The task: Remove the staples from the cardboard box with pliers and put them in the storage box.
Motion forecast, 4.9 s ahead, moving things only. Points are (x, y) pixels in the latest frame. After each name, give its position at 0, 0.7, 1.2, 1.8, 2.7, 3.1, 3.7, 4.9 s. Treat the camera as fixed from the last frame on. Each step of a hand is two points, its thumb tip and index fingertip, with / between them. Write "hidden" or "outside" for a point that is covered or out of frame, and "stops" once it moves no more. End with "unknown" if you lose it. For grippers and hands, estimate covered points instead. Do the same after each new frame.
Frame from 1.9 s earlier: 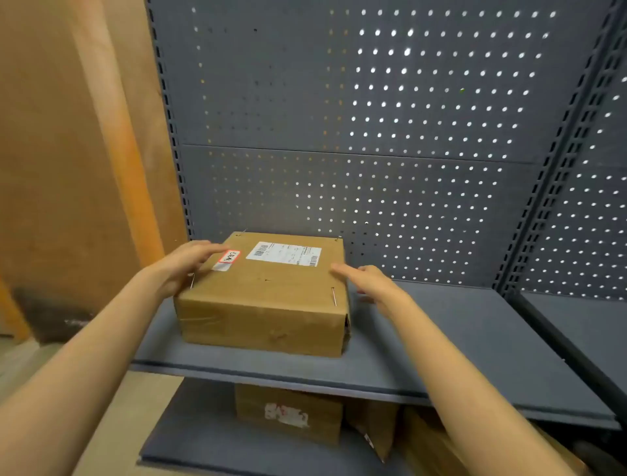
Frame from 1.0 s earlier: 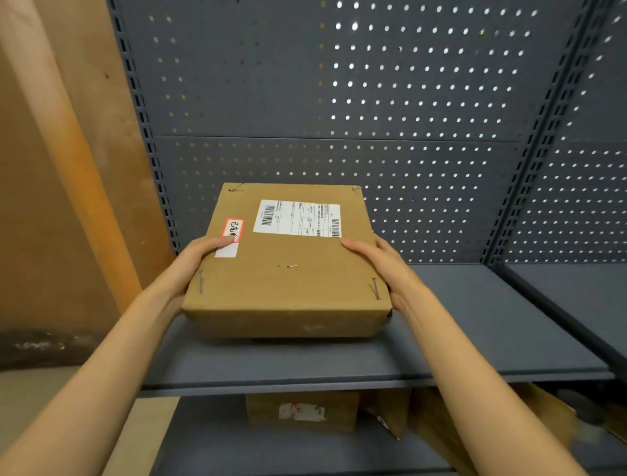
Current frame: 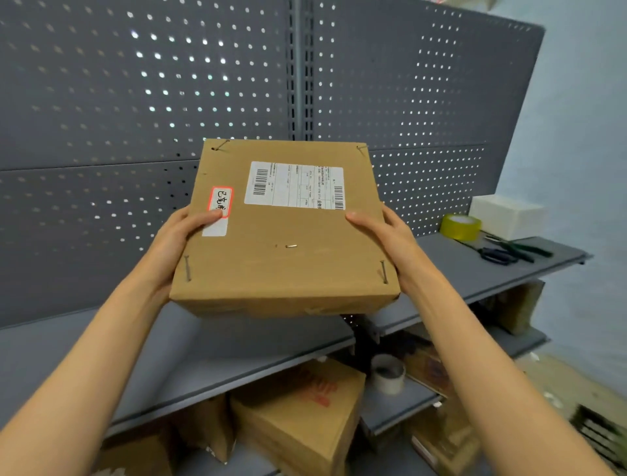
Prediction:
brown cardboard box with shipping label: (286, 226) (421, 204) (447, 194) (451, 237) (433, 244) (437, 243) (462, 242) (462, 242)
thin metal nail (staple): (383, 271) (491, 250) (504, 226) (493, 245) (471, 243) (471, 242) (483, 238) (483, 238)
thin metal nail (staple): (362, 149) (470, 151) (474, 146) (446, 193) (429, 208) (428, 208) (442, 209) (442, 209)
thin metal nail (staple): (187, 268) (372, 226) (410, 215) (422, 257) (400, 253) (403, 251) stops
thin metal nail (staple): (220, 145) (376, 143) (400, 144) (397, 200) (381, 215) (383, 215) stops
left hand: (221, 212)/(226, 209) (371, 194)/(367, 192) (397, 186)/(392, 184) (408, 232)/(409, 236) (389, 240)/(389, 242) (392, 240)/(392, 244) (463, 227)/(442, 223) (492, 244)/(460, 240)
right hand: (348, 214)/(362, 201) (464, 201)/(465, 193) (475, 190)/(469, 185) (456, 224)/(444, 226) (436, 230)/(426, 234) (436, 229)/(426, 233) (479, 222)/(475, 216) (508, 248)/(523, 254)

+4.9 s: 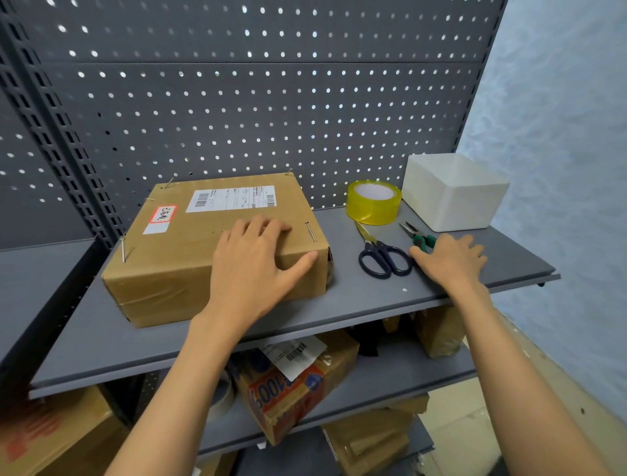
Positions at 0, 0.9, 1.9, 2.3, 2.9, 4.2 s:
green-handled needle-nose pliers: (423, 240) (356, 240) (354, 249) (327, 218) (338, 221) (571, 154)
thin metal nail (staple): (310, 232) (310, 232) (307, 232) (292, 205) (307, 203) (481, 157)
left hand: (314, 249)/(287, 230) (313, 247)/(284, 233) (313, 247)/(283, 233) (313, 249)/(284, 234) (303, 243)/(285, 238) (450, 192)/(440, 190)
right hand: (412, 245)/(440, 256) (361, 253)/(360, 226) (359, 257)/(354, 242) (335, 226)/(333, 207) (341, 229)/(348, 213) (519, 171)/(513, 167)

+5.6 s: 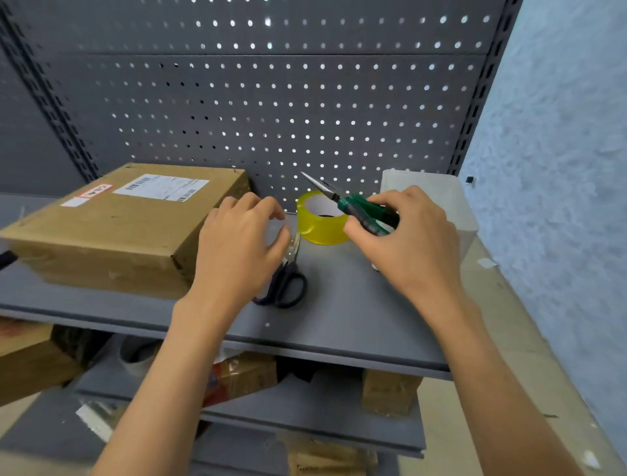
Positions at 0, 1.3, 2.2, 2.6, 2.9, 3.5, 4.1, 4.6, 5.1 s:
green-handled needle-nose pliers: (353, 205) (254, 188) (248, 186) (249, 185) (243, 176) (240, 181) (292, 186) (442, 198) (451, 206)
thin metal nail (staple): (231, 169) (231, 169) (229, 168) (229, 167) (222, 153) (217, 156) (264, 151) (406, 161) (414, 209)
left hand: (286, 222)/(277, 216) (193, 190)/(198, 176) (197, 194)/(203, 183) (198, 195)/(204, 183) (198, 194)/(204, 183) (190, 187)/(194, 180) (220, 190)/(213, 194) (344, 211)/(332, 212) (368, 208)/(358, 208)
right hand: (347, 215)/(360, 202) (243, 194)/(269, 181) (239, 191)/(263, 182) (242, 194)/(266, 185) (237, 188)/(260, 172) (232, 191)/(256, 177) (279, 200)/(306, 183) (437, 210)/(460, 194) (447, 217)/(472, 198)

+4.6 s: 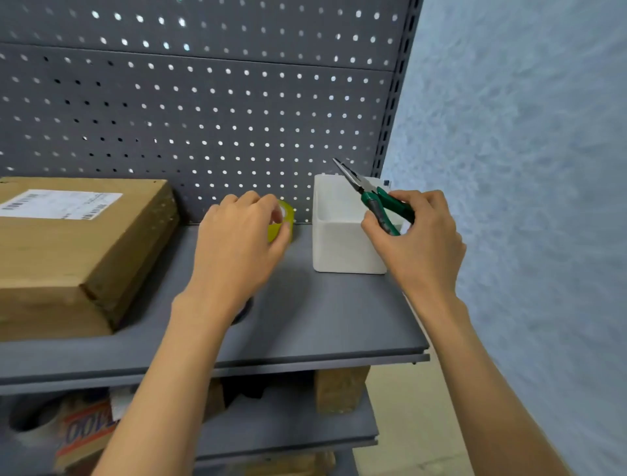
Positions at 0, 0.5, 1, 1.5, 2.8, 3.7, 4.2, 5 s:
green-handled needle-nose pliers: (373, 197) (381, 205) (360, 203) (238, 206) outside outside outside outside
thin metal nail (staple): (339, 165) (349, 210) hidden hidden hidden hidden hidden hidden
left hand: (285, 216)/(273, 218) (308, 211)/(298, 212) (294, 210)/(282, 210) (164, 226)/(154, 225) outside outside outside outside
right hand: (371, 209)/(387, 193) (378, 215)/(396, 197) (360, 215)/(374, 197) (236, 223)/(251, 201) outside outside outside outside

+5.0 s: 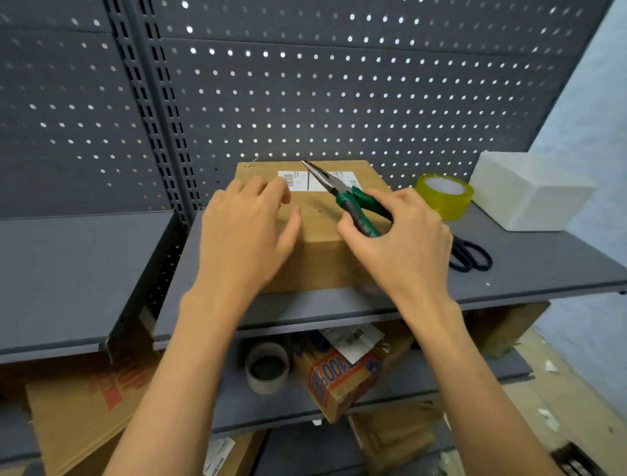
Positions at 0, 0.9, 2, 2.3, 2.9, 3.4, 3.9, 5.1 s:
green-handled needle-nose pliers: (348, 198) (584, 166) (581, 167) (578, 163) (502, 164) (387, 156) (352, 160) (288, 163)
left hand: (293, 208)/(278, 209) (530, 178)/(510, 182) (552, 165)/(534, 166) (554, 166)/(528, 170) (468, 186)/(440, 190) (318, 186)/(306, 189) (275, 180)/(265, 182) (239, 161)/(244, 166)
right hand: (343, 210)/(359, 194) (589, 175)/(584, 166) (587, 173)/(587, 160) (585, 171)/(579, 159) (516, 169)/(494, 166) (393, 161)/(386, 151) (354, 165)/(351, 151) (286, 166)/(291, 162)

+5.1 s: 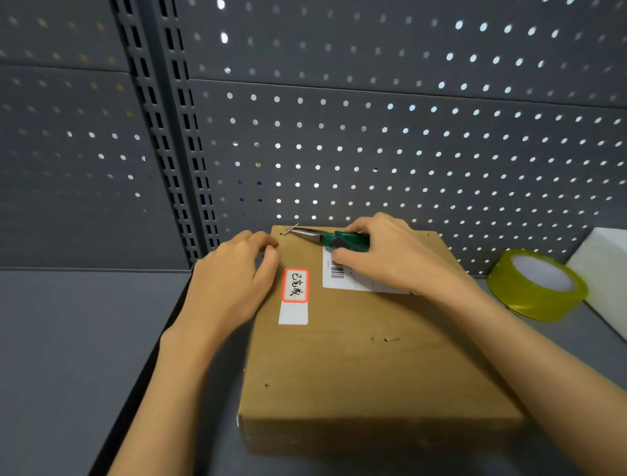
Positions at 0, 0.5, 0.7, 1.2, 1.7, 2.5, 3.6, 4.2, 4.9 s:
green-handled needle-nose pliers: (335, 238) (332, 242) (328, 243) (329, 240) (337, 232) (398, 226) outside outside outside
thin metal nail (staple): (290, 229) (290, 230) (291, 229) (287, 224) (291, 215) (349, 193) outside hidden hidden
left hand: (273, 240)/(278, 237) (274, 241)/(279, 239) (273, 246)/(279, 238) (276, 249)/(280, 235) (281, 253)/(282, 237) (300, 244)/(293, 229) outside outside (574, 361)/(540, 347)
right hand: (333, 246)/(338, 235) (334, 249)/(339, 238) (328, 247)/(334, 231) (330, 246)/(335, 241) (337, 238)/(338, 233) (399, 239)/(404, 243) outside outside outside

